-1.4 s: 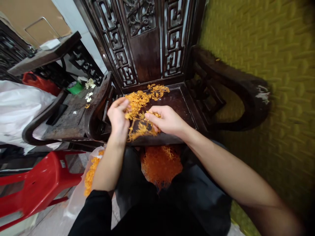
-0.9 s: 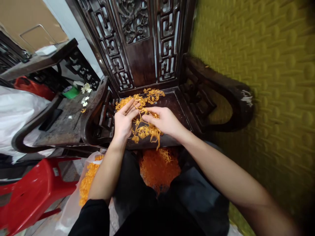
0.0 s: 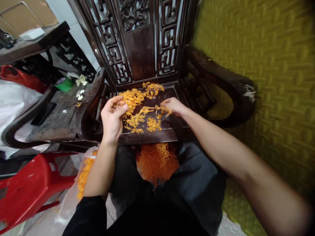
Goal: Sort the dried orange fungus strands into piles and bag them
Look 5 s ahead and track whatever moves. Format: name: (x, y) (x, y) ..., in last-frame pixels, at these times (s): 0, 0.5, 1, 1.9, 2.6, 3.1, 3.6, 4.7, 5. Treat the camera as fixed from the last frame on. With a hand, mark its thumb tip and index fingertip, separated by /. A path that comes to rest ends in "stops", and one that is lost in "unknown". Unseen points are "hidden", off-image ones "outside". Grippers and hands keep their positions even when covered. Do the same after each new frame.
orange branching fungus sprig: (145, 113) (145, 115) (143, 107) (134, 113) (133, 114) (137, 110) (134, 115) (135, 109) (128, 113)
left hand: (129, 106)/(122, 98) (131, 106)/(124, 100) (123, 101)/(117, 98) (128, 106)/(126, 111) (136, 110)/(131, 114) (126, 109)/(115, 114) (132, 113)/(122, 116) (130, 109)/(121, 113) (125, 108)/(117, 111)
right hand: (162, 104)/(162, 106) (153, 105)/(157, 106) (144, 110)/(143, 109) (151, 103)/(153, 104) (141, 122)/(140, 107) (160, 90)/(164, 98) (151, 99)/(149, 93) (150, 95)/(148, 106) (143, 120)/(153, 124)

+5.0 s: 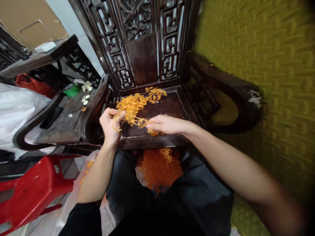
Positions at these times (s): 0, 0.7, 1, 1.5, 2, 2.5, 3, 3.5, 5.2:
orange branching fungus sprig: (130, 118) (128, 117) (134, 115) (128, 119) (139, 115) (138, 105) (123, 102) (117, 102) hidden
left hand: (127, 113)/(120, 116) (130, 108)/(121, 112) (132, 110)/(124, 113) (133, 109)/(128, 110) (139, 113)/(137, 113) (139, 112)/(136, 115) (132, 107)/(130, 112) (125, 106)/(120, 110) unknown
right hand: (145, 125)/(155, 129) (156, 126)/(162, 127) (158, 125)/(159, 120) (145, 126)/(140, 120) (143, 120)/(142, 120) (144, 112)/(144, 116) (145, 117)/(141, 118) (135, 122)/(137, 132) (133, 124)/(133, 125)

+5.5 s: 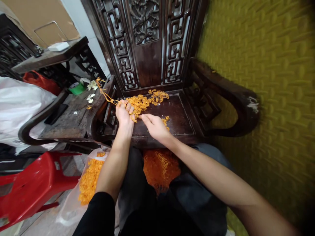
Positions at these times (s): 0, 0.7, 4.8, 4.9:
orange branching fungus sprig: (114, 102) (124, 99) hidden hidden
left hand: (127, 98)/(125, 103) (135, 99)/(132, 103) (143, 129)/(143, 127) (144, 130)/(143, 126)
right hand: (142, 114)/(140, 121) (142, 115)/(140, 110) unknown

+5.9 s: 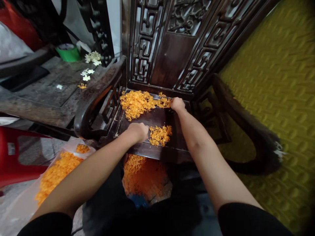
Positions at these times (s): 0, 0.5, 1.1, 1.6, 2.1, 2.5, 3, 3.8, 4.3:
orange branching fungus sprig: (164, 102) (214, 76) outside (197, 136) (232, 148) (282, 137) (272, 188) (217, 171) (196, 155)
left hand: (148, 136)/(146, 130) (173, 115)/(163, 97) (151, 105)/(148, 95) (184, 118)/(172, 99) (199, 137)/(193, 111) (186, 149)/(186, 146) (216, 154)/(221, 112) (198, 104)/(179, 118) (187, 107)/(181, 116)
right hand: (171, 99)/(174, 99) (216, 86)/(215, 83) (258, 97)/(258, 92) (197, 125)/(197, 122) (199, 130)/(199, 123) (252, 117)/(238, 116) (207, 133)/(201, 137) (188, 135)/(191, 141) (181, 129)/(189, 132)

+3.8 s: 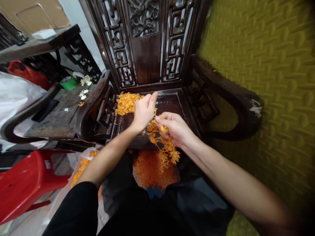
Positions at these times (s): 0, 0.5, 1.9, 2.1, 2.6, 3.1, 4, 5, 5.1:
orange branching fungus sprig: (165, 136) (178, 135) (175, 130) (175, 131) (174, 130) (180, 122) (176, 123) (187, 123) (186, 122)
left hand: (157, 92)/(151, 107) (166, 96)/(166, 105) (162, 111)/(164, 116) (166, 119)/(165, 123) (167, 125)/(165, 119) (166, 123)/(165, 125) (173, 118)/(173, 118) (166, 114)/(166, 113) (174, 119)/(174, 113)
right hand: (153, 118)/(161, 122) (162, 116)/(170, 117) (163, 114)/(168, 117) (167, 111)/(171, 114) (169, 118)/(172, 114) (183, 109)/(187, 106) (173, 114)/(178, 108) (185, 109)/(189, 109) (184, 109)/(188, 108)

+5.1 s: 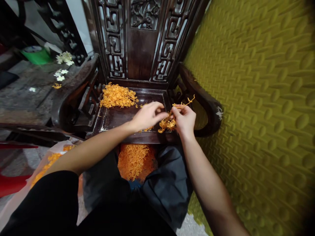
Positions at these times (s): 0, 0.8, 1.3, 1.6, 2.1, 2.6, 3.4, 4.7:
orange branching fungus sprig: (172, 119) (163, 118) (170, 122) (170, 118) (169, 119) (165, 120) (176, 116) (168, 120)
left hand: (163, 114)/(163, 110) (155, 102)/(156, 103) (145, 121)/(145, 118) (162, 111)/(163, 112) (150, 115)/(149, 118) (160, 114)/(159, 102) (157, 116)/(153, 121) (148, 91)/(149, 99)
right hand: (172, 107)/(174, 107) (158, 116)/(163, 118) (166, 117)/(167, 123) (167, 113)/(168, 122) (168, 118)/(173, 124) (160, 116)/(163, 119) (174, 104)/(176, 108) (161, 114)/(171, 116)

